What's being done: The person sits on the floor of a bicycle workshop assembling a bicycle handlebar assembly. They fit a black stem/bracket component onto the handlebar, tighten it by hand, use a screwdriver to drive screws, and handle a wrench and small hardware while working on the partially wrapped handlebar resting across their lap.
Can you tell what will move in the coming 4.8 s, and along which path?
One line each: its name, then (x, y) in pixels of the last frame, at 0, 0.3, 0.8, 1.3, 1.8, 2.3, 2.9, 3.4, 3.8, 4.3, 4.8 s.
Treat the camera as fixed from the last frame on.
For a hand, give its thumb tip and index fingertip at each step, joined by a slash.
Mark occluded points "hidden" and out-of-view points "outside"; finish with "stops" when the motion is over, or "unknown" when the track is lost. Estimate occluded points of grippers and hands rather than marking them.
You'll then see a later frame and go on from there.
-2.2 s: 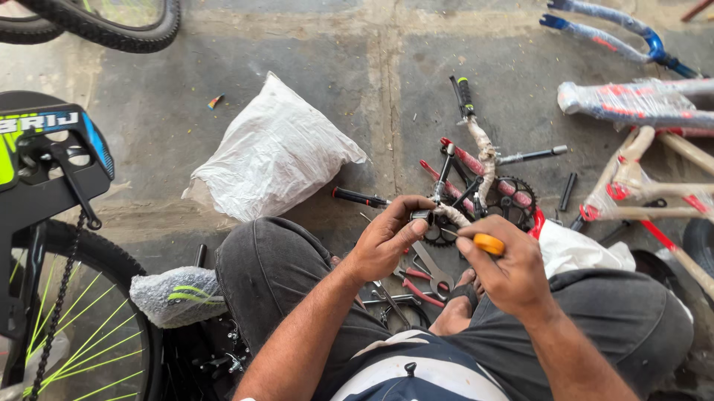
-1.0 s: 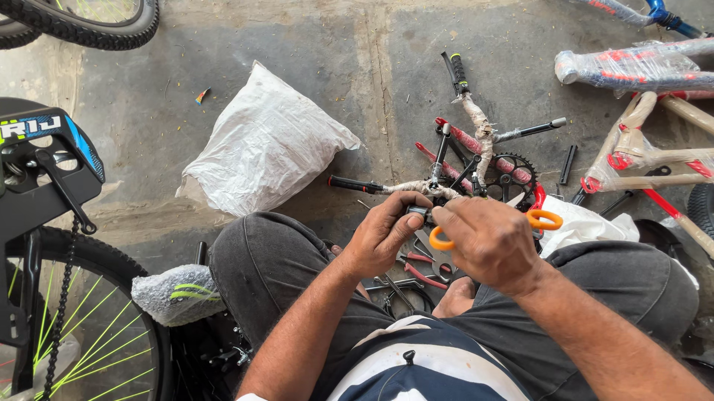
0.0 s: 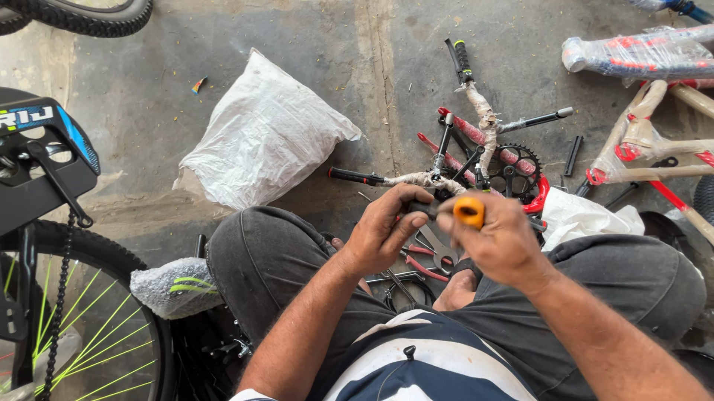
orange-handled scissors: (467, 216) (469, 220) (466, 214) (454, 215) (462, 225) (448, 222) (442, 204) (432, 209) (481, 239) (470, 210) (449, 220)
small black plastic sleeve: (419, 208) (412, 202) (404, 200) (419, 200) (419, 205) (421, 205) (392, 201) (396, 196) (399, 192) (406, 196) (419, 203)
left hand: (425, 221)/(427, 198) (417, 213)/(421, 194) (390, 178)/(415, 196) (416, 209)/(429, 192) (410, 194)/(414, 198) (411, 203)/(414, 195) (398, 209)/(405, 199) (398, 202)/(401, 191) (391, 186)/(400, 176) (399, 184)/(413, 186) (410, 192)/(418, 194)
right hand: (439, 225)/(436, 220) (439, 223)/(435, 220) (451, 215)/(450, 204) (438, 212)/(436, 199) (444, 219)/(430, 202) (432, 217)/(428, 206) (416, 219)/(420, 212) (417, 221)/(419, 211) (452, 214)/(446, 219) (452, 214)/(449, 202) (438, 221)/(429, 205)

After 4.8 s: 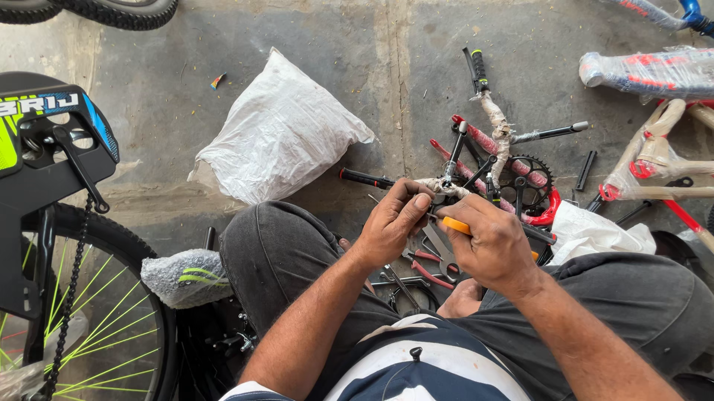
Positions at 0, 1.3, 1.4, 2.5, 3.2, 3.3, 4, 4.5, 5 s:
orange-handled scissors: (461, 226) (468, 236) (480, 227) (509, 219) (478, 221) (483, 217) (499, 209) (499, 233) (482, 219)
small black plastic sleeve: (431, 208) (427, 209) (428, 208) (426, 230) (429, 227) (426, 226) (428, 239) (435, 211) (441, 212)
left hand: (423, 196)/(430, 199) (415, 189)/(428, 208) (417, 190)/(427, 209) (429, 201)/(431, 243) (427, 199)/(433, 234) (423, 196)/(431, 234) (431, 209)/(433, 250) (424, 196)/(441, 197) (432, 217)/(444, 196)
right hand: (449, 227)/(441, 210) (450, 225)/(441, 207) (454, 228)/(441, 206) (488, 210)/(479, 197) (443, 228)/(446, 213) (444, 222)/(451, 210) (458, 204)/(471, 194) (476, 217)/(476, 208) (459, 216)/(462, 209)

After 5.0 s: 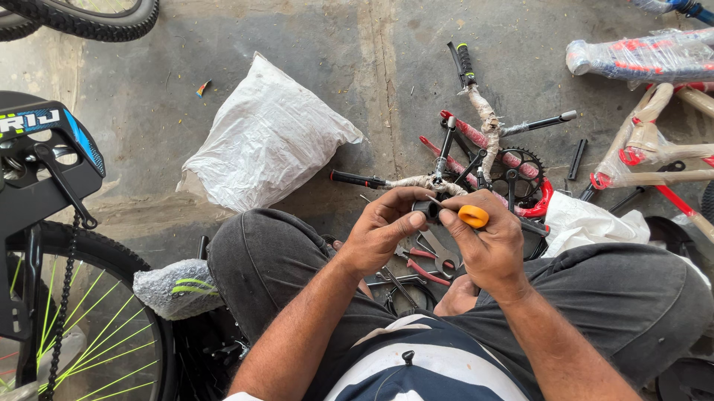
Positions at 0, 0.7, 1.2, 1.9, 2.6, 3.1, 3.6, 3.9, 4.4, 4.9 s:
orange-handled scissors: (469, 216) (466, 223) (488, 226) (479, 244) (697, 279) (666, 400) hidden hidden hidden hidden
small black plastic sleeve: (427, 211) (427, 206) (427, 212) (411, 211) (384, 200) (410, 204) (410, 213) (417, 212) (429, 210) hidden
left hand: (418, 216)/(430, 194) (416, 215)/(424, 191) (425, 223)/(433, 199) (428, 216)/(432, 203) (399, 192)/(395, 190) (415, 197)/(422, 191) (414, 194)/(419, 195) (433, 207)/(437, 193) (397, 175)/(382, 158) (396, 171)/(388, 162)
right hand: (445, 214)/(447, 207) (443, 222)/(447, 217) (471, 233)/(458, 211) (464, 221)/(461, 211) (633, 237)/(652, 236) (597, 304)/(615, 301) (672, 286)/(705, 278) (552, 246)/(569, 204) (408, 217)/(408, 190) (392, 189)/(391, 184)

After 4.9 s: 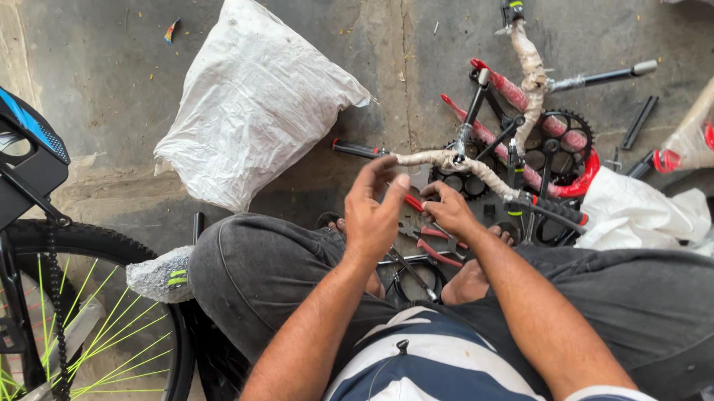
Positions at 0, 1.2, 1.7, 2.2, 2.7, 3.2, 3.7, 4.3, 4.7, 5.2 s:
black clamp bracket: hidden (390, 158) (382, 163) (381, 150) (414, 161) (513, 185) (584, 279) (488, 248) (474, 259) (479, 234)
wrapped handlebar with black and red grips: (457, 159) (457, 159) (460, 160) (455, 181) (455, 214) (465, 236) (463, 246) (466, 239) stops
left hand: (406, 174)/(397, 157) (378, 158)/(367, 148) (401, 168)/(386, 153) (394, 157)/(382, 143) (414, 182)/(406, 141) (486, 231)/(516, 157) (556, 291)/(595, 262) (487, 286)/(488, 231) (472, 274)/(479, 246) (478, 256)/(500, 220)
right hand: (402, 189)/(400, 178) (370, 162)/(367, 146) (446, 106)/(467, 100) (428, 139)/(448, 138) (423, 188)/(443, 172) (442, 209)/(479, 200) (466, 228)/(484, 207) (467, 223)/(472, 225) stops

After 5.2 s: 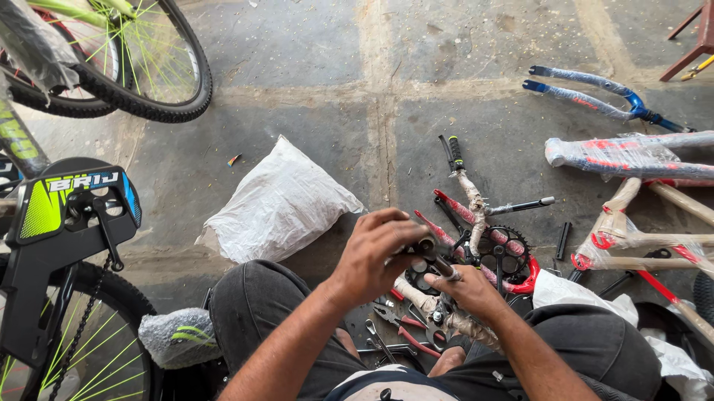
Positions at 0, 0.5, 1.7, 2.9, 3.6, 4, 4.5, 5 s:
black clamp bracket: (417, 247) (451, 245) (399, 267) (412, 324) (408, 330) (406, 326) (402, 329) (408, 331)
wrapped handlebar with black and red grips: (436, 310) (436, 305) (301, 368) (318, 354) (323, 347) (326, 346) (322, 345) (313, 349)
left hand: (420, 267)/(426, 234) (440, 278)/(429, 217) (380, 309)/(374, 288) (396, 340)/(398, 315) (412, 364)/(388, 317) (419, 352)/(389, 319) (408, 353)/(390, 316) (386, 344)/(390, 303)
right hand: (428, 278)/(437, 288) (426, 273)/(426, 272) (410, 248)/(395, 243) (426, 324)/(416, 309) (418, 334)/(412, 320) (422, 332)/(410, 314) (415, 325)/(409, 316) (425, 328)/(413, 313)

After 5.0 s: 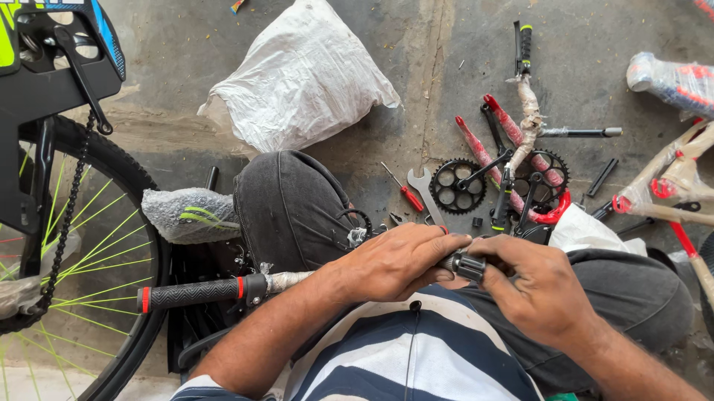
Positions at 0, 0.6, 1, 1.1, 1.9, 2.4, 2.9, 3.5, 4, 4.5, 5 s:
left hand: (449, 280)/(462, 238) (459, 275)/(464, 252) (458, 296)/(466, 250) (461, 307)/(464, 250) (474, 287)/(450, 255) (462, 284)/(454, 250) (456, 284)/(446, 255) (457, 284)/(457, 249) (466, 285)/(453, 261) (460, 276)/(452, 253) (458, 279)/(461, 254)
right hand: (490, 267)/(478, 249) (492, 276)/(494, 261) (478, 277)/(487, 268) (479, 275)/(487, 267) (486, 260)/(474, 253) (506, 222)/(457, 214) (485, 227)/(424, 223) (510, 208)/(440, 217) (521, 230)/(448, 226) (484, 198)/(451, 235) (470, 220)/(446, 247)

